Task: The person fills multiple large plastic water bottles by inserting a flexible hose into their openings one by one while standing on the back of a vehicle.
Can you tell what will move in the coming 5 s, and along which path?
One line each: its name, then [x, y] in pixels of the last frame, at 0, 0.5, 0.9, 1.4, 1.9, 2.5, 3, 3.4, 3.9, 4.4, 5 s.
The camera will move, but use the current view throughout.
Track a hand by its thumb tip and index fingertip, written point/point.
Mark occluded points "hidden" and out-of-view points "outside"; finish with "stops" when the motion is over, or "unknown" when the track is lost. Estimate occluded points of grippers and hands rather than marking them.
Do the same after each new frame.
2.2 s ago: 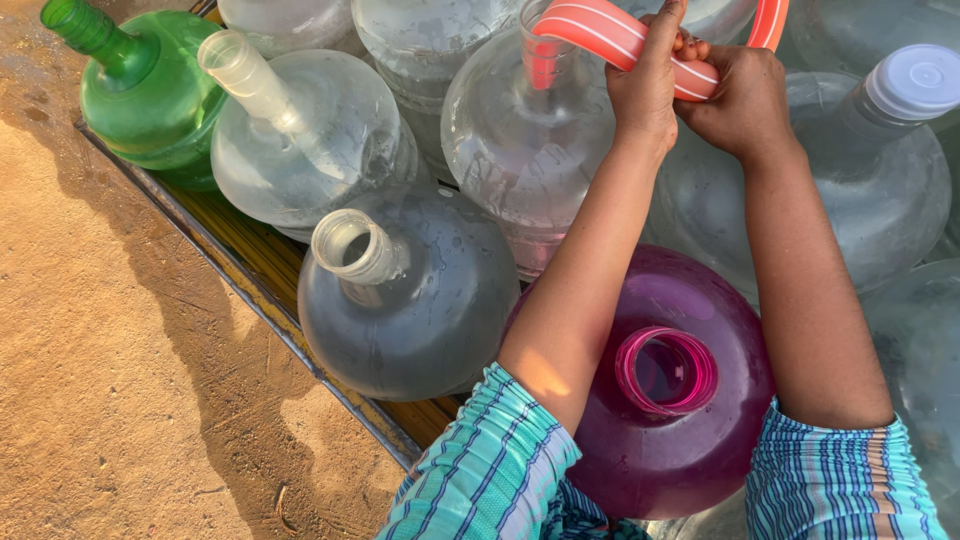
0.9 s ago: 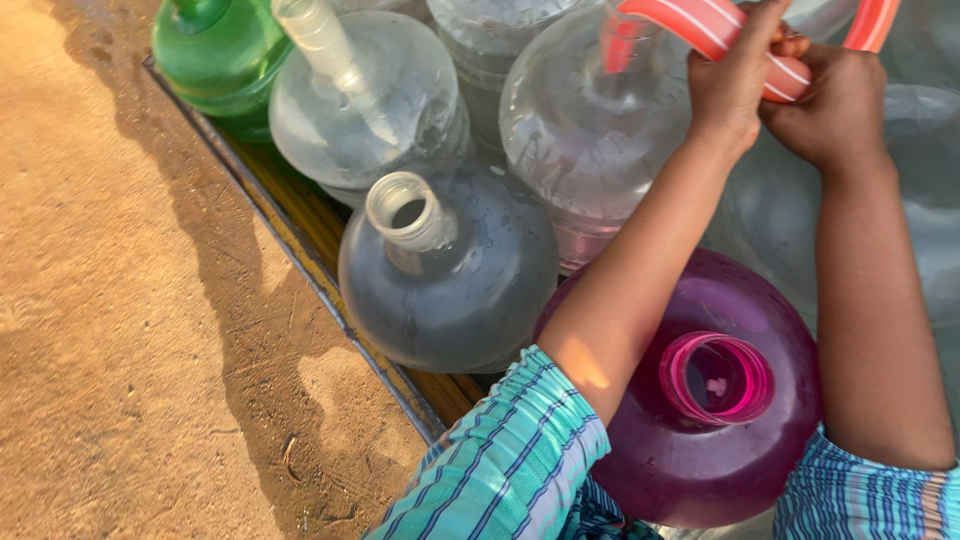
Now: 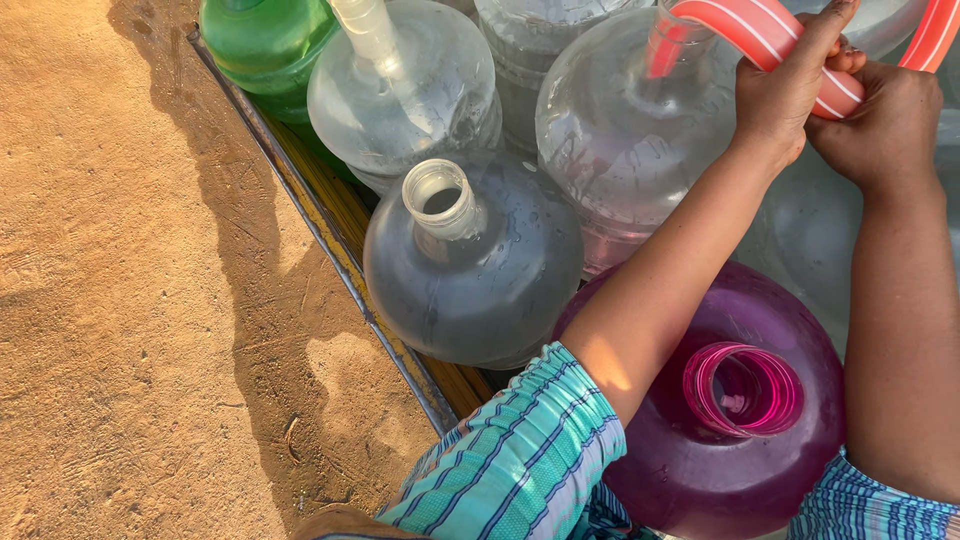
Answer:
left hand: [842, 16]/[829, 47] [842, 16]/[827, 49] [841, 10]/[822, 50] outside/[817, 47] outside/[812, 45] outside/[815, 46] [834, 7]/[809, 47] [838, 1]/[809, 41] [839, 1]/[809, 48] stops

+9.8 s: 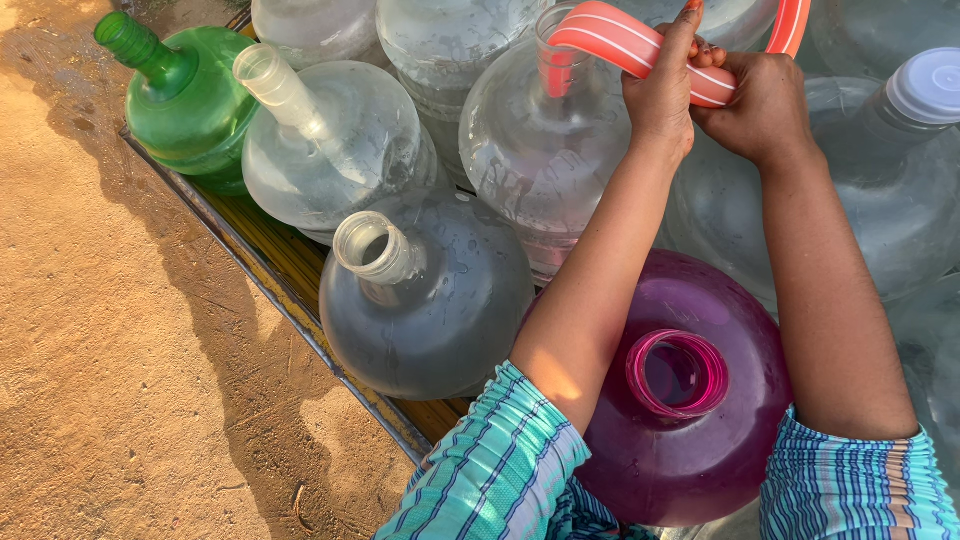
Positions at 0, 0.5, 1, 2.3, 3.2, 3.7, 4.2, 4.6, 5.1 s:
orange hose with white stripes: [711, 87] [713, 85] [715, 81] [714, 80] [720, 89] [732, 79] [728, 89] stops
left hand: [693, 12]/[683, 51] [694, 8]/[682, 52] [696, 6]/[687, 48] [696, 5]/[687, 48] [706, 21]/[707, 45] [715, 22]/[724, 40] [712, 24]/[713, 53] [709, 27]/[710, 48] [707, 21]/[702, 51]
right hand: [699, 105]/[708, 80] [702, 94]/[711, 76] [704, 89]/[714, 74] [701, 90]/[712, 73] [706, 102]/[714, 85] [676, 104]/[692, 78] [679, 111]/[695, 86] [700, 108]/[719, 91] [711, 99]/[718, 81]

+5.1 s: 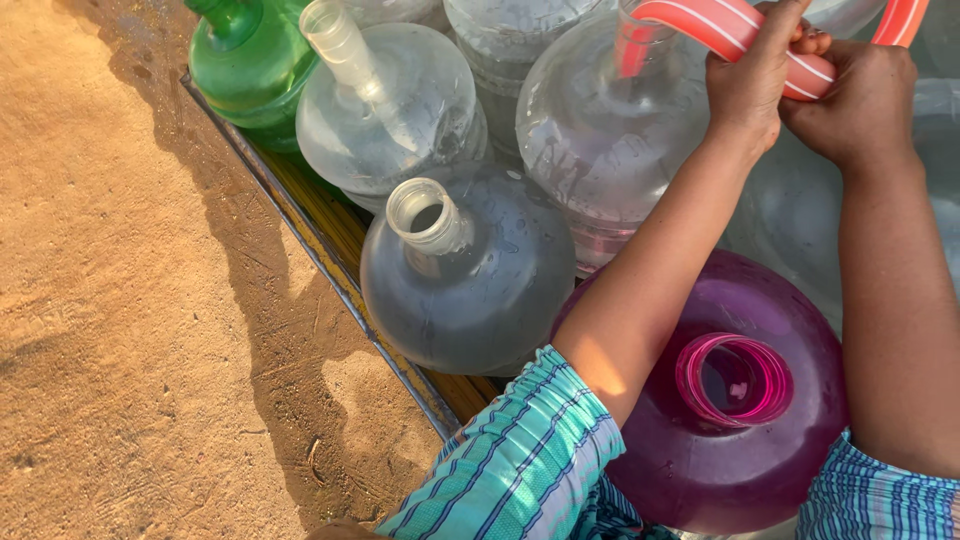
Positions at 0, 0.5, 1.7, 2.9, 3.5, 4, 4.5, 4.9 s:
left hand: [802, 5]/[791, 38] outside/[787, 34] outside/[781, 36] outside/[781, 33] outside/[784, 24] outside/[783, 22] stops

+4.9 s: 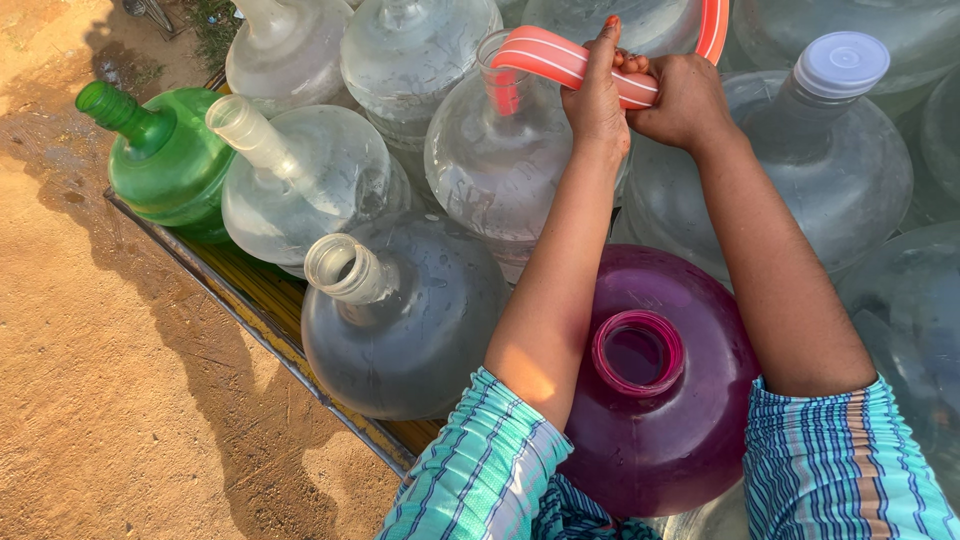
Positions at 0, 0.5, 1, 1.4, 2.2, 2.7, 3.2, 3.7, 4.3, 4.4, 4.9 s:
left hand: [613, 24]/[609, 57] [613, 26]/[607, 59] [613, 24]/[607, 58] [611, 26]/[605, 60] [604, 29]/[606, 59] [608, 34]/[609, 62] [609, 32]/[614, 52] [612, 32]/[615, 57] [608, 29]/[610, 67] [602, 32]/[608, 67] [583, 36]/[612, 54]

